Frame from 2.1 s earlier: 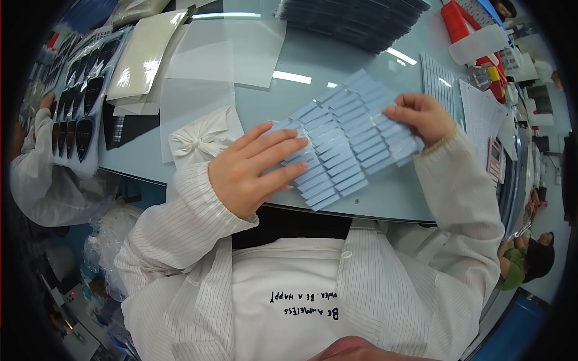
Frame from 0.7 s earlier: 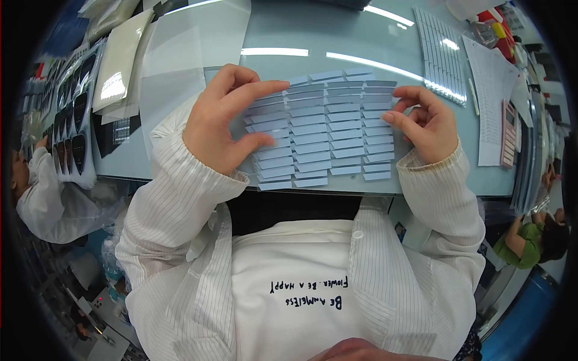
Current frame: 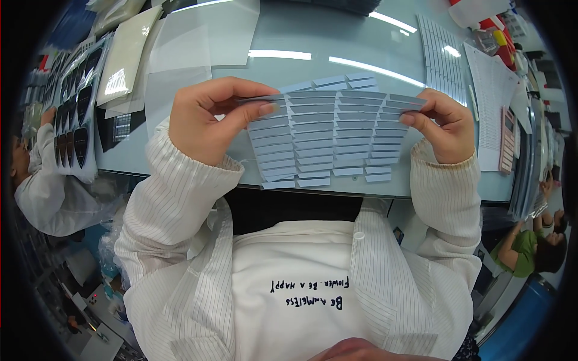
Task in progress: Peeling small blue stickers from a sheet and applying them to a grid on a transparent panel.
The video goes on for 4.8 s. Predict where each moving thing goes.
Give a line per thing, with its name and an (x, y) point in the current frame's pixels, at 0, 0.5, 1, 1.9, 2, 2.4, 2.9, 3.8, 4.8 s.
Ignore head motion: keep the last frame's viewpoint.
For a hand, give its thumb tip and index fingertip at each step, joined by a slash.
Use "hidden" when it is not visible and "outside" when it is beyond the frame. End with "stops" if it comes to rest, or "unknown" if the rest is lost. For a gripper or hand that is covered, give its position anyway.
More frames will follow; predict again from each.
clear sheet of blue stickers: (327, 126) (322, 114) (329, 100) (339, 110) (348, 110) (365, 117) (362, 94) (436, 66) (440, 69)
bunch of blue sticker sheets: (327, 144) (327, 144) (327, 144) (313, 144) (313, 142) (308, 137) (303, 139) (312, 125) (315, 131)
left hand: (262, 112)/(270, 97) (254, 109)/(253, 99) (248, 106)/(246, 93) (264, 100)/(280, 69) (271, 97)/(285, 81) (258, 59)/(284, 88) (267, 97)/(279, 82) (263, 102)/(292, 65) (270, 94)/(289, 74)
right hand: (405, 121)/(409, 119) (399, 114)/(406, 107) (414, 102)/(414, 82) (420, 87)/(430, 74) (420, 92)/(428, 78) (408, 98)/(413, 83) (461, 85)/(470, 71) (500, 90)/(502, 85) (490, 93)/(495, 91)

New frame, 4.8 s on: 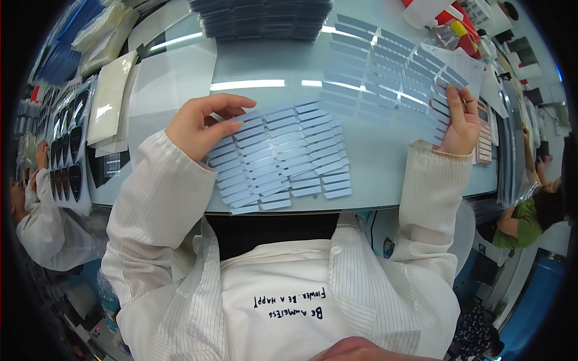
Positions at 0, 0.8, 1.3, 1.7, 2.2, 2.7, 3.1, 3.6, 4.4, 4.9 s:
clear sheet of blue stickers: (396, 77) (441, 69) (483, 69) (506, 98) (481, 141) (457, 137) stops
bunch of blue sticker sheets: (280, 157) (288, 154) (287, 157) (293, 162) (289, 162) (292, 162) (286, 162) (290, 163) (292, 96) outside
left hand: (235, 128)/(250, 108) (254, 175)/(248, 118) (255, 172)/(253, 122) (270, 137)/(272, 123) (264, 139)/(271, 124) (251, 159)/(260, 117) (233, 187)/(249, 122) (239, 186)/(247, 127) (253, 83)/(260, 62) outside
right hand: (451, 88)/(456, 85) (481, 94)/(483, 91) (486, 111)/(480, 103) (494, 127)/(489, 113) (483, 173)/(480, 168) (461, 164)/(479, 165) (370, 199)/(399, 145) (334, 203)/(352, 151) (357, 182)/(377, 139) (357, 164)/(368, 134)

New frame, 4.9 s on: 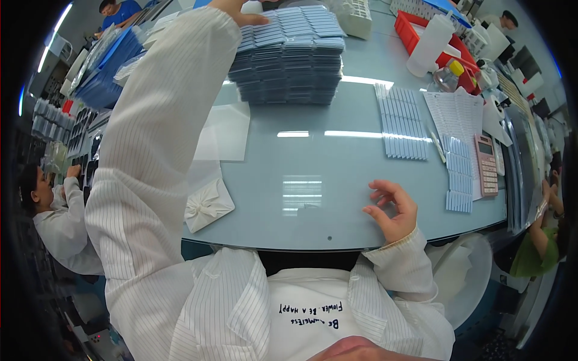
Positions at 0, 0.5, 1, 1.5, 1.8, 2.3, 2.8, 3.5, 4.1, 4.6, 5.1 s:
clear sheet of blue stickers: hidden (276, 18) (310, 187) (309, 193) (300, 191) (306, 148) stops
left hand: (261, 22)/(273, 4) (232, 30)/(233, 22) (292, 244)/(290, 246) (301, 245)/(314, 207) (299, 241)/(306, 204) (302, 241)/(308, 205) (421, 206)/(411, 206) (445, 199)/(439, 206) (442, 204)/(439, 209) stops
right hand: (367, 209)/(376, 183) (368, 203)/(373, 183) (371, 203)/(375, 186) (446, 214)/(466, 201) (441, 215)/(461, 205) (446, 205)/(449, 201) stops

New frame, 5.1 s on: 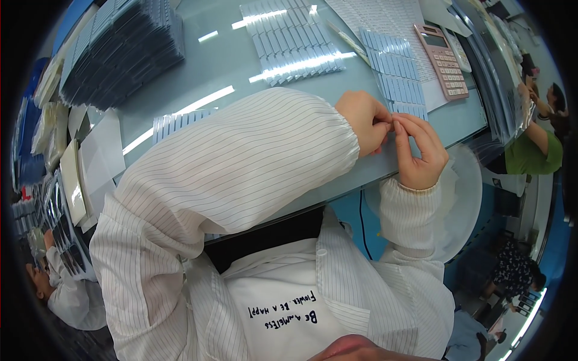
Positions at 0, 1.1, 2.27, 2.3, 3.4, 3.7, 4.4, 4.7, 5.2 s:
small blue sticker strip: hidden (478, 108) (229, 195) (226, 198) (215, 214) (221, 231) (217, 212) (223, 214) (269, 166)
left hand: (385, 125)/(389, 134) (387, 123)/(385, 122) (198, 211)/(193, 172) (200, 212)/(195, 176) (201, 226)/(194, 209) (206, 235)/(202, 223) (201, 227)/(195, 226) (208, 231)/(202, 225) (192, 160)/(187, 113)
right hand: (401, 124)/(400, 116) (466, 124)/(469, 110) (263, 198)/(242, 196) (260, 200)/(240, 198) (237, 217)/(219, 202) (248, 227)/(222, 216) (232, 215)/(221, 193) (225, 219)/(217, 198) (263, 177)/(253, 156)

